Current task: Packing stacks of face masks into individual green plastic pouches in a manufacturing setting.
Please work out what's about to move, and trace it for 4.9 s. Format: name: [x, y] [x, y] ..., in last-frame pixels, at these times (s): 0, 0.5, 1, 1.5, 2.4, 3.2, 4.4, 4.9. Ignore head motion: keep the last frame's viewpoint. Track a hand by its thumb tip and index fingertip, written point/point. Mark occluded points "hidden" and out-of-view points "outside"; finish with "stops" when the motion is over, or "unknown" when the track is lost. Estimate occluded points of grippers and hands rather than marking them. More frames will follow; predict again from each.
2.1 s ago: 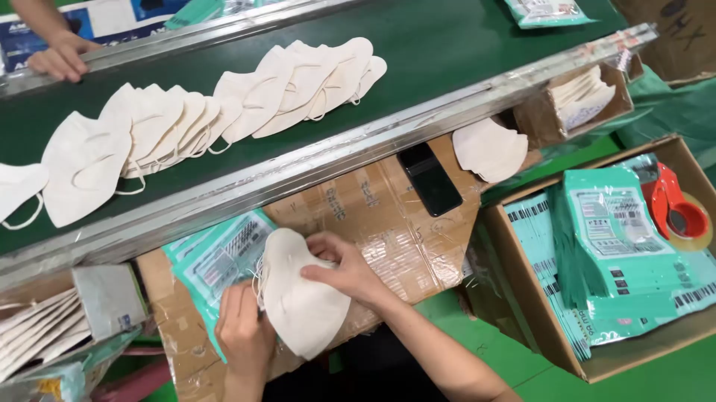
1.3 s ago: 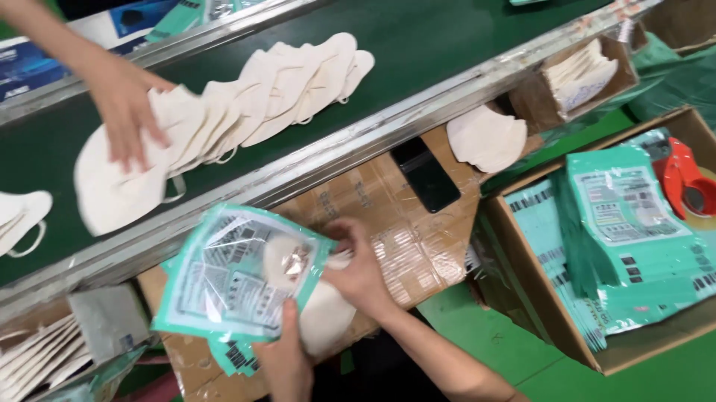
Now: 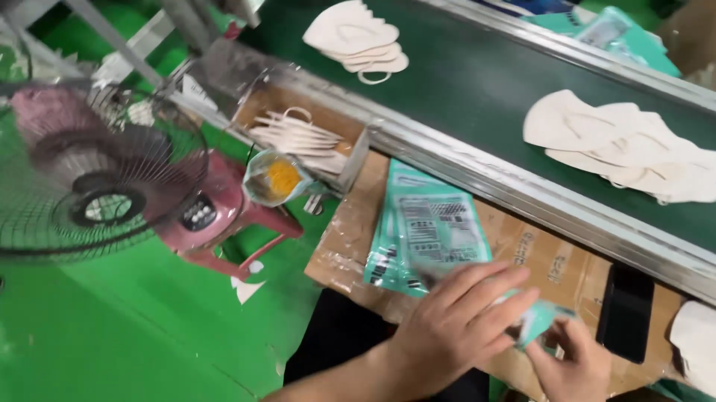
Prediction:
green plastic pouch: [509, 307] [506, 304] [512, 316] outside outside hidden hidden hidden
stack of white masks: [621, 147] [621, 147] [621, 147] [621, 147] [570, 325] [555, 332] [463, 287] [483, 288]
green plastic pouch: [439, 232] [439, 232] [439, 232] [439, 232] [439, 232] [439, 232] [430, 223] [500, 227]
left hand: [519, 338]/[532, 299] [457, 288]/[457, 280] [499, 292]/[500, 288] [617, 225]/[612, 144] [557, 338]/[576, 274] [540, 350]/[553, 280] [442, 264]/[448, 253] [456, 270]/[446, 251]
right hand: [525, 334]/[540, 315] [571, 311]/[580, 294] [548, 308]/[554, 308] outside [560, 343]/[628, 309] [539, 356]/[618, 317] [484, 276]/[483, 266] [510, 272]/[514, 266]

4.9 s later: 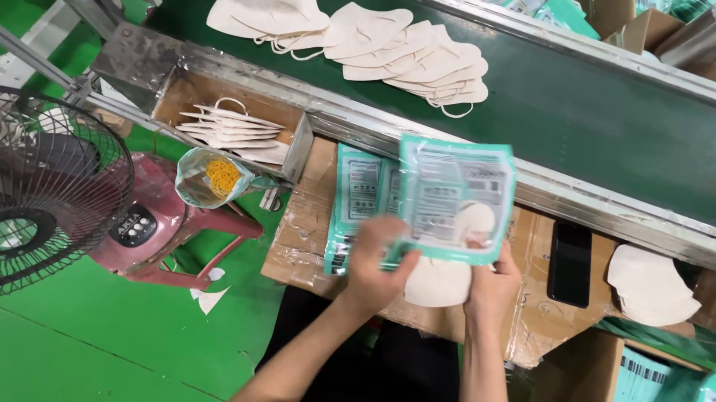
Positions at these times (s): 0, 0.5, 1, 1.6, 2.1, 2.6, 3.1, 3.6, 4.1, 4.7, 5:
stack of white masks: [447, 262] [431, 229] hidden hidden hidden hidden hidden hidden hidden hidden hidden
green plastic pouch: [454, 201] [392, 175] [454, 264] [483, 296] [500, 279] outside stops
stack of white masks: [407, 54] [407, 54] [407, 54] [407, 54] [407, 54] [434, 53] [633, 275] [547, 305] [553, 317] [549, 304] [532, 299]
left hand: [416, 250]/[404, 232] [411, 234]/[411, 222] [459, 297]/[460, 269] [415, 292]/[411, 284] [464, 282]/[461, 261] [470, 86]/[428, 37] [563, 248]/[598, 223] [520, 315]/[537, 255] [516, 328]/[528, 268] [521, 333]/[534, 253] [509, 319]/[517, 259]
right hand: [469, 243]/[473, 237] [437, 263]/[430, 255] [474, 289]/[487, 270] [528, 275]/[523, 277] [506, 278]/[515, 268] [535, 92]/[550, 81] [615, 284]/outside [533, 324]/[605, 284] [547, 320]/[584, 295] [534, 323]/[596, 286] [503, 319]/[530, 297]

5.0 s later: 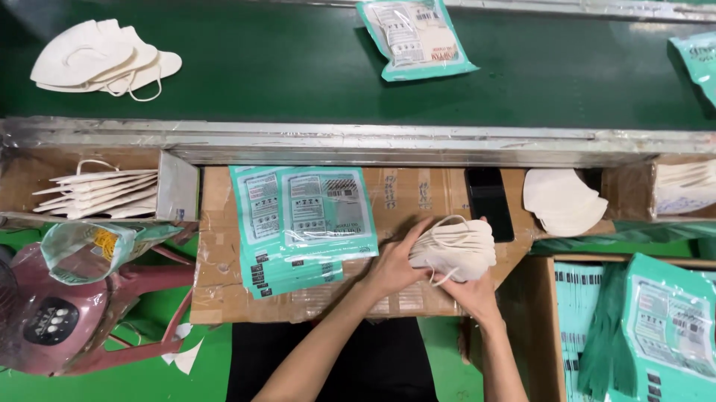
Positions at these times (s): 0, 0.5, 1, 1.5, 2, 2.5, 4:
stack of white masks: [453, 248] [451, 252] [359, 260] [338, 252] [327, 236] [332, 225] hidden
green plastic pouch: [327, 213] [327, 213] [308, 200] [302, 205] [308, 206] [341, 207] hidden
left hand: [437, 274]/[429, 216] [375, 281]/[381, 264] [331, 244]/[335, 234] [311, 261]/[312, 249] [324, 249]/[324, 238] [375, 338]/[381, 322] [75, 226]/[52, 206]
right hand: [432, 276]/[444, 248] [475, 261]/[480, 243] [383, 243]/[382, 232] [361, 234]/[374, 227] [363, 228]/[386, 206] [367, 245]/[370, 230] unknown

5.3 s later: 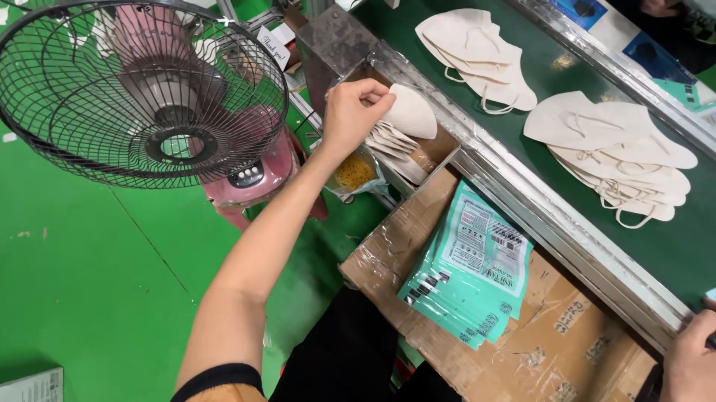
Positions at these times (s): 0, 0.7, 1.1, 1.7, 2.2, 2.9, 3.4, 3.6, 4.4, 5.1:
stack of white masks: [610, 151] [649, 152] outside outside outside outside outside outside [608, 391] [496, 349]
green plastic pouch: [487, 246] [487, 246] [487, 246] [487, 246] [487, 246] [487, 246] [487, 246] [487, 246] [482, 253] [486, 271]
left hand: [392, 96]/[389, 92] [618, 215]/[676, 155] outside outside/[599, 374] outside/[609, 371] [570, 401]/[577, 395] outside/[572, 392] outside/[596, 375] [474, 296]/[480, 293] [491, 312]/[495, 305]
right hand: [707, 324]/[703, 309] outside outside outside outside outside outside outside [618, 401]/[617, 391] [515, 340]/[523, 337]

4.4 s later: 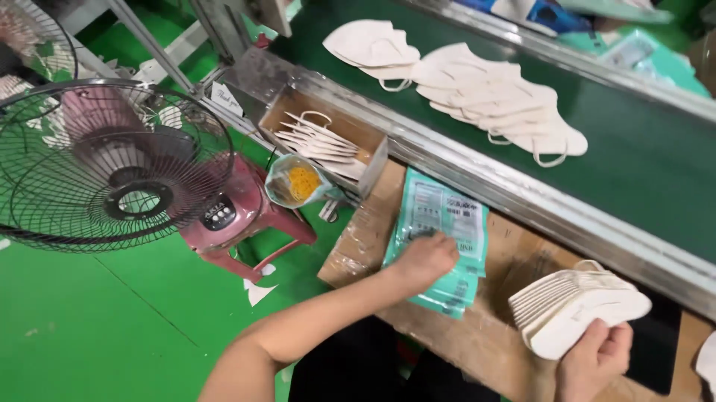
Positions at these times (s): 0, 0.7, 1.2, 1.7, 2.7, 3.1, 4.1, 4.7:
stack of white masks: [576, 310] [471, 299] [485, 298] [512, 280] hidden hidden hidden hidden
green plastic pouch: [445, 223] [436, 234] [477, 248] [507, 274] [532, 350] [508, 360] hidden hidden
stack of white masks: [371, 47] [371, 47] [371, 47] [371, 47] [371, 47] [371, 47] [454, 87] [645, 353]
left hand: [443, 263]/[448, 258] [443, 264]/[445, 257] [446, 276]/[437, 249] [489, 321]/[490, 297] [474, 346]/[475, 336] [485, 367]/[483, 357] [476, 131]/[458, 60] [571, 363]/[624, 329]
right hand: [596, 320]/[594, 311] [488, 290]/[494, 286] [510, 288]/[524, 280] [516, 322]/[512, 309] [578, 348]/[575, 340] [520, 359]/[522, 351] [625, 219]/[667, 204] [631, 349]/[626, 320]

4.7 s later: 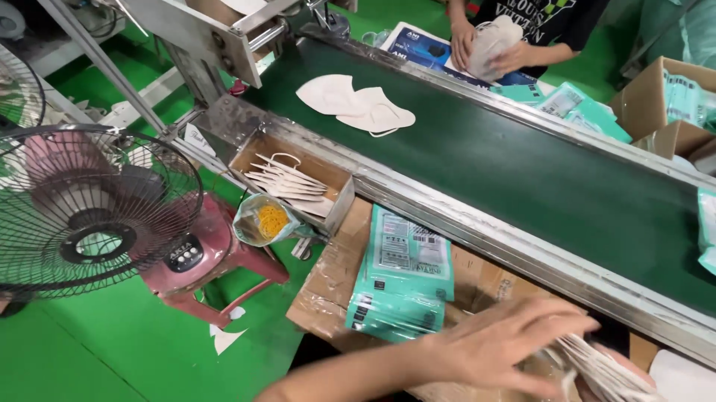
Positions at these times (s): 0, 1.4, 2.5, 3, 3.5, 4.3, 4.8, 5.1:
stack of white masks: [604, 369] [554, 377] [452, 305] [448, 312] [466, 307] hidden hidden hidden
green plastic pouch: [412, 251] [412, 251] [404, 251] [433, 269] [445, 271] [480, 334] [460, 351] [454, 347]
left hand: [540, 376]/[580, 337] outside/[518, 319] [414, 274]/[419, 271] [432, 305]/[435, 297] [437, 314]/[436, 303] [430, 331]/[430, 317] [431, 317]/[429, 310] [443, 322]/[443, 318]
right hand: [593, 367]/[586, 339] [534, 388]/[617, 361] [482, 304]/[479, 292] [459, 308]/[474, 303] [480, 315]/[490, 304] [520, 349]/[528, 336] [512, 333]/[509, 332] [490, 339]/[489, 337]

